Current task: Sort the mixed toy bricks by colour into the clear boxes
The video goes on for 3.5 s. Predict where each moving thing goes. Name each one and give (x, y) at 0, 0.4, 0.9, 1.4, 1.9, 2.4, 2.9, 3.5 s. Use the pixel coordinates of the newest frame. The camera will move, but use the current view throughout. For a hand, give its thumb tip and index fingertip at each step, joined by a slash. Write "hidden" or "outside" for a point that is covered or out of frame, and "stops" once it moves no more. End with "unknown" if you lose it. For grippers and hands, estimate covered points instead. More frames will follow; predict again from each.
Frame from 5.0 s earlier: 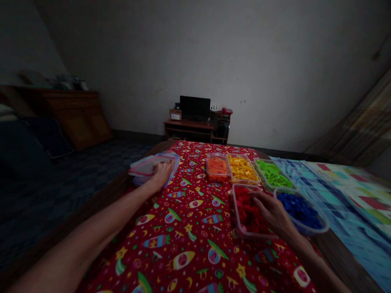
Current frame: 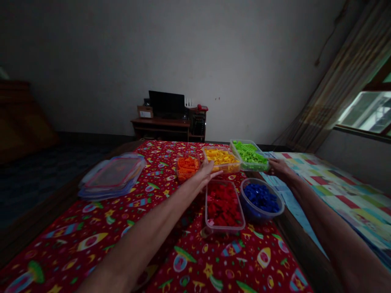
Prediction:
clear rectangular plastic box: (221, 160) (184, 171) (64, 258) (90, 236) (67, 241) (69, 248) (58, 250) (83, 246)
long clear rectangular plastic box: hidden (233, 160) (158, 220) (140, 211) (118, 217) (123, 217) (124, 215) (135, 199)
bunch of yellow toy bricks: (221, 159) (184, 170) (68, 260) (94, 258) (66, 255) (60, 266) (54, 273) (74, 273)
bunch of green toy bricks: hidden (232, 159) (155, 221) (126, 231) (115, 234) (121, 241) (116, 254) (129, 273)
left hand: (216, 160)/(213, 154) (166, 185)/(165, 166) outside/(24, 264) (109, 268)/(90, 240) (100, 284)/(93, 269) outside/(97, 282) outside outside

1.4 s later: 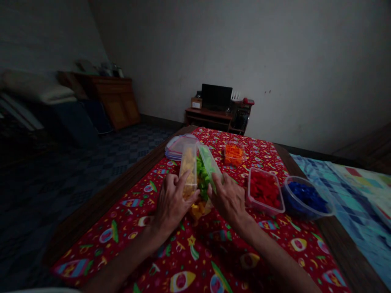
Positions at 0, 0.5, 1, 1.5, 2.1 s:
clear rectangular plastic box: (189, 171) (180, 169) (181, 173) (180, 170) (190, 173)
long clear rectangular plastic box: (210, 168) (201, 166) (204, 167) (207, 165) (218, 156)
bunch of yellow toy bricks: (190, 182) (179, 176) (178, 179) (179, 180) (187, 183)
bunch of green toy bricks: (204, 175) (201, 174) (204, 178) (205, 182) (214, 192)
left hand: (195, 191)/(189, 172) (188, 199)/(194, 185) (184, 204)/(197, 191) (185, 205)/(200, 195) (189, 209)/(202, 203)
right hand: (212, 185)/(212, 175) (202, 194)/(197, 176) (211, 196)/(199, 182) (216, 191)/(203, 178) (225, 185)/(217, 172)

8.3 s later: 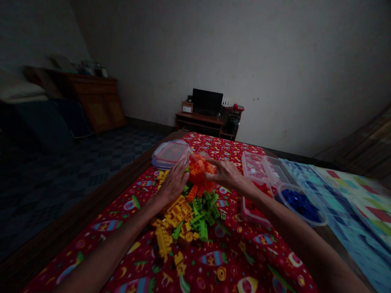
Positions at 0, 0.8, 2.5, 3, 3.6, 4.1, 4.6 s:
small clear plastic box: (201, 171) (201, 168) (226, 158) (226, 158) (226, 158) hidden hidden
deep clear plastic box: (256, 203) (256, 203) (256, 203) (239, 195) (214, 182) hidden hidden
round clear plastic bowl: (301, 206) (301, 206) (301, 206) (300, 203) (260, 185) (224, 179) (219, 176)
bunch of orange toy bricks: (199, 175) (209, 188) stops
bunch of red toy bricks: (257, 200) (257, 200) (257, 200) (241, 193) (218, 181) hidden hidden
bunch of blue toy bricks: (300, 204) (300, 204) (300, 204) (299, 201) (260, 185) (223, 179) (218, 180)
left hand: (187, 175)/(190, 163) (203, 180)/(210, 177) (248, 196)/(242, 202) unknown
right hand: (206, 174)/(205, 161) (203, 183)/(203, 169) (323, 197)/(322, 201) (312, 201)/(304, 194) (276, 176)/(268, 173) (232, 163)/(226, 161) (219, 162)/(220, 156)

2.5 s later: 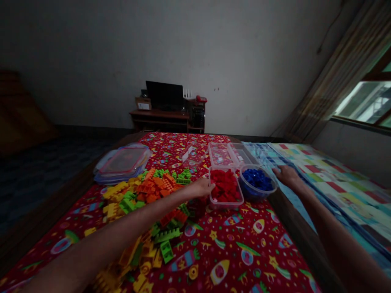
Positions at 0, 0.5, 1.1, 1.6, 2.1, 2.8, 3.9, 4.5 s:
deep clear plastic box: (225, 187) (206, 186) (174, 184) hidden hidden (122, 193) (119, 181) (114, 173)
round clear plastic bowl: (257, 182) (256, 181) (220, 175) (180, 179) (174, 177) (167, 167) (161, 159) (164, 154)
bunch of red toy bricks: (225, 186) (205, 184) (175, 183) hidden hidden (152, 214) (157, 216) (157, 216)
bunch of blue toy bricks: (257, 181) (256, 179) (220, 174) (178, 180) (172, 183) (168, 191) (164, 195) (164, 195)
right hand: (273, 169)/(273, 173) (265, 176)/(260, 171) (234, 162)/(228, 160) (187, 160)/(184, 158) (173, 162)/(176, 154) (163, 170)/(162, 155) (156, 170)/(153, 154) (162, 167)/(157, 150)

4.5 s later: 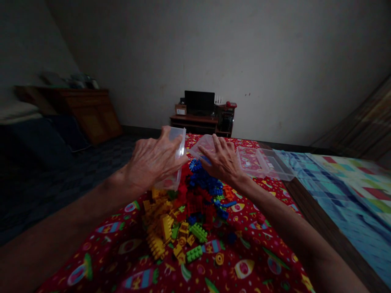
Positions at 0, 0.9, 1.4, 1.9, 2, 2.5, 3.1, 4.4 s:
deep clear plastic box: (172, 159) (174, 153) (174, 148) (210, 147) (215, 151) (218, 151) (246, 158) (264, 192)
round clear plastic bowl: (205, 150) (207, 145) (213, 147) (260, 164) (263, 168) (248, 173) (287, 170) (293, 186)
left hand: (190, 156)/(181, 141) (190, 150)/(181, 134) (188, 145)/(181, 127) (210, 139)/(208, 120) (215, 142)/(215, 126) (205, 166)/(225, 154) (238, 146)/(231, 135) (238, 170)/(242, 166)
right hand: (201, 161)/(199, 146) (209, 156)/(204, 137) (216, 153)/(213, 135) (279, 156)/(270, 153) (281, 160)/(273, 158) (262, 164)/(256, 159) (306, 167)/(297, 166) (322, 176)/(314, 176)

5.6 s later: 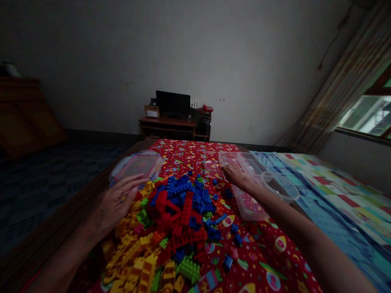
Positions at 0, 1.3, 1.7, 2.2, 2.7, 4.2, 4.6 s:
bunch of yellow toy bricks: (131, 252) (131, 252) (131, 252) (131, 252) (131, 252) (131, 252) (140, 260)
bunch of red toy bricks: (177, 224) (177, 224) (177, 224) (177, 224) (177, 224) (188, 233) (189, 230)
bunch of blue toy bricks: (190, 195) (190, 195) (190, 195) (190, 195) (190, 195) (192, 189) (193, 187)
left hand: (140, 188)/(149, 182) (142, 193)/(152, 188) (142, 194)/(152, 187) (143, 196)/(153, 188) (145, 196)/(154, 191) (187, 222)/(181, 188) (137, 247)/(131, 214)
right hand: (225, 171)/(222, 174) (254, 169)/(257, 176) (251, 168)/(255, 174) (269, 191)/(265, 192) (269, 193)/(261, 186) (197, 189)/(190, 181) (203, 185)/(199, 181)

